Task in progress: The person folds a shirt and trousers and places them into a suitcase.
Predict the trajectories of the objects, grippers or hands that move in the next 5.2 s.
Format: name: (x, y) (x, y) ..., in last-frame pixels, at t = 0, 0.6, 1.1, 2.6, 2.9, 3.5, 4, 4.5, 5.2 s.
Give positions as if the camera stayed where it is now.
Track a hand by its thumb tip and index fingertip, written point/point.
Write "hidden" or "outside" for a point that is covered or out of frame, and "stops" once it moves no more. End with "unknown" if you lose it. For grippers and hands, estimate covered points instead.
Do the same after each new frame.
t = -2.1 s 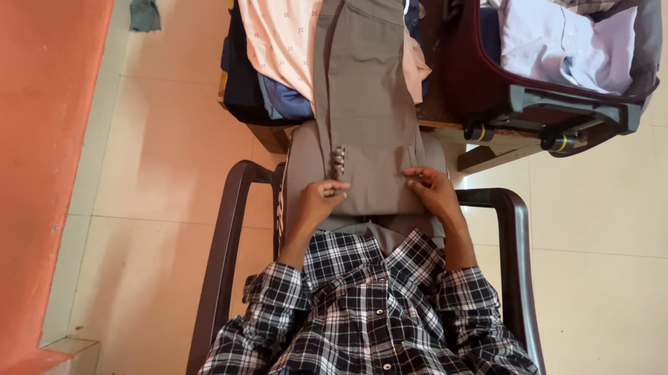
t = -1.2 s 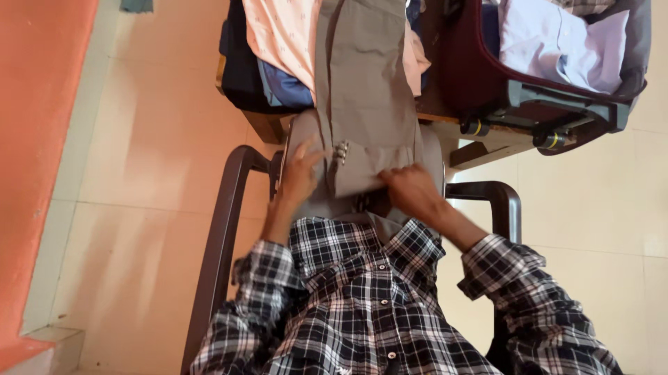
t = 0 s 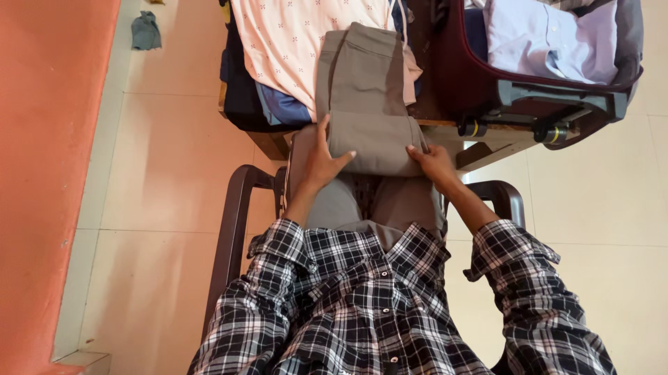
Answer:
grey-brown drawstring trousers: (367, 109) (367, 110) (357, 121) (368, 110) (369, 114) (362, 128) (360, 124) (346, 124) (392, 159)
left hand: (352, 153)/(328, 117) (365, 161)/(367, 137) (346, 187)/(352, 164) (338, 153)/(331, 128) (340, 139)/(325, 128) (337, 142)/(312, 119) (359, 153)/(354, 116) (348, 173)/(311, 158) (354, 169)/(367, 166)
right hand: (410, 147)/(408, 153) (384, 187)/(384, 143) (410, 189)/(389, 166) (403, 135)/(408, 122) (405, 123)/(408, 112) (391, 142)/(414, 116) (365, 165)/(378, 122) (380, 136)/(362, 115) (425, 158)/(424, 155)

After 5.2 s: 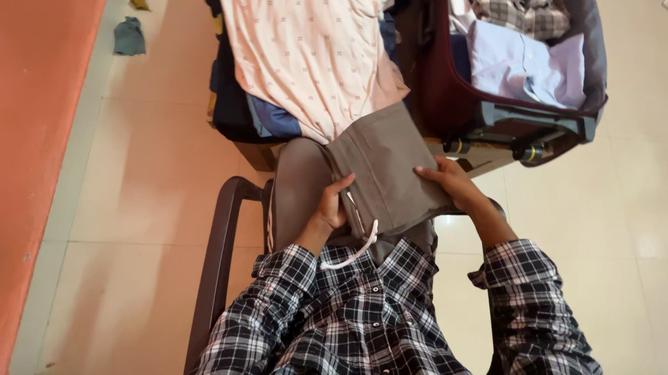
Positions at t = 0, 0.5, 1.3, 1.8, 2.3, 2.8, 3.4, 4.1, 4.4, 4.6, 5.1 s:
grey-brown drawstring trousers: (386, 169) (407, 149) outside outside outside outside outside outside outside outside outside
left hand: (349, 177)/(362, 174) (363, 159)/(374, 154) outside outside (484, 6)/outside (478, 4)/outside (471, 50)/(469, 54) (445, 3)/outside (439, 10)/outside (442, 27)/outside (457, 21)/outside
right hand: (418, 169)/(417, 166) (435, 170)/(438, 142) outside (504, 6)/outside (501, 1)/outside (493, 5)/outside (489, 12)/outside (480, 5)/outside outside outside outside

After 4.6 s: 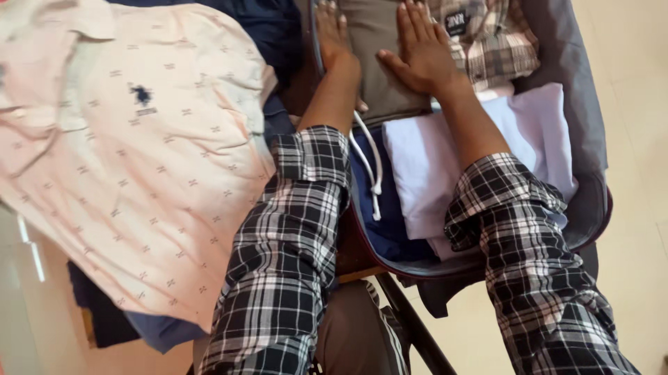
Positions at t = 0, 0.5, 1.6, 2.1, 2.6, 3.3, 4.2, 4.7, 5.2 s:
grey-brown drawstring trousers: (378, 52) (374, 52) (385, 113) stops
peach patterned polo shirt: (130, 156) (130, 156) (181, 199) (177, 215) (118, 301) (160, 256) (191, 283) (230, 362) outside
left hand: (350, 101)/(345, 18) (336, 222)/(321, 182) (209, 277)/(219, 286) (192, 312)/(202, 316) (249, 309)/(280, 304) (128, 286)/(127, 281) outside outside outside
right hand: (379, 59)/(402, 10) (382, 61)/(402, 19) (304, 261)/(294, 253) (295, 275)/(296, 266) (259, 356)/(246, 316) (338, 291)/(319, 267) (369, 291)/(370, 293) outside/(417, 370) outside

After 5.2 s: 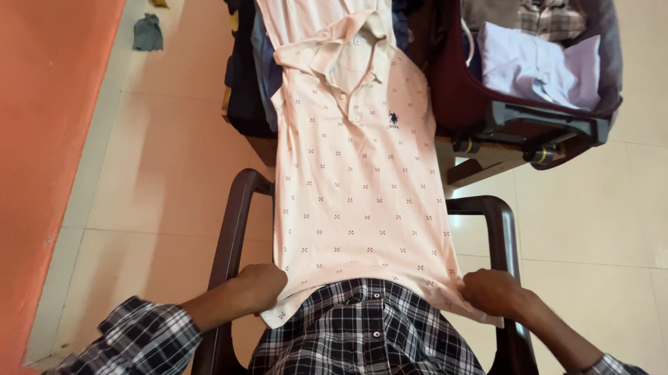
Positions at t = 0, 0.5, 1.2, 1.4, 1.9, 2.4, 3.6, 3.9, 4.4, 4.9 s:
peach patterned polo shirt: (360, 177) (358, 159) (354, 157) (357, 170) (357, 175) stops
left hand: (264, 302)/(264, 297) (326, 104)/(325, 105) (351, 111)/(347, 110) (353, 131)/(352, 134) (356, 142)/(354, 141) (358, 141)/(357, 142) (358, 148)/(355, 147) (363, 150)/(361, 147) (361, 131)/(357, 136) (358, 139)/(357, 142)
right hand: (470, 295)/(478, 297) (375, 110)/(381, 119) (364, 114)/(364, 112) (372, 131)/(371, 130) (364, 143)/(365, 141) (365, 145)/(364, 143) (367, 148)/(364, 152) (381, 133)/(377, 143) (370, 139)/(369, 140) (365, 142)/(368, 138)

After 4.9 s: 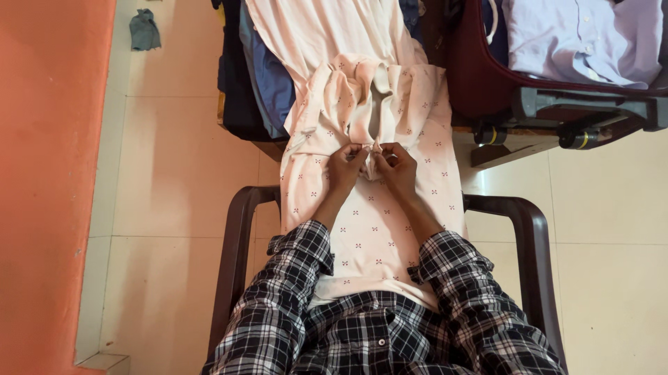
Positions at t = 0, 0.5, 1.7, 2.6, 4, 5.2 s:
left hand: (367, 150)/(366, 153) (368, 150)/(368, 158) (366, 152)/(365, 159) (368, 158)/(363, 162) (341, 86)/(343, 102) (270, 95)/(267, 78)
right hand: (376, 154)/(379, 149) (375, 156)/(376, 149) (379, 155)/(375, 151) (374, 157)/(374, 160) (431, 98)/(427, 100) (439, 80)/(447, 82)

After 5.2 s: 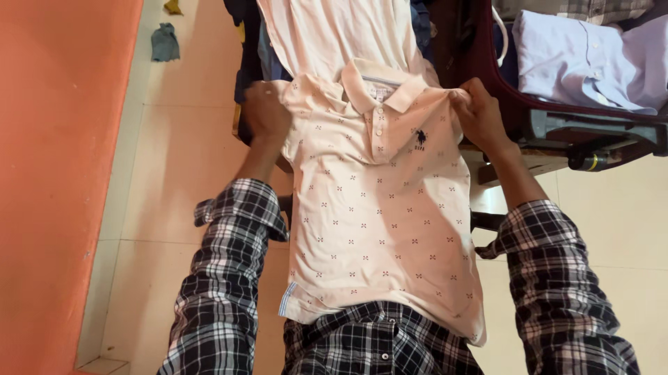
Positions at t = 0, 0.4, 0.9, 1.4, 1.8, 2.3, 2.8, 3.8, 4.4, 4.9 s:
peach patterned polo shirt: (378, 198) (379, 208) (388, 213) (389, 216) (381, 215) (382, 220) (381, 218) (382, 219) stops
left hand: (282, 104)/(280, 87) (377, 145)/(381, 141) (334, 152)/(345, 145) (371, 172)/(383, 147) (344, 158)/(350, 152) (348, 181)/(350, 178) (348, 195)/(352, 180) (371, 169)/(373, 159) (375, 175)/(376, 166) (386, 187)/(384, 176)
right hand: (451, 93)/(459, 95) (423, 189)/(411, 160) (475, 144)/(478, 137) (504, 164)/(505, 156) (464, 244)/(464, 225) (455, 215)/(480, 229) (430, 228)/(431, 220) (450, 203)/(453, 193) (486, 175)/(480, 173) (493, 179)/(485, 173)

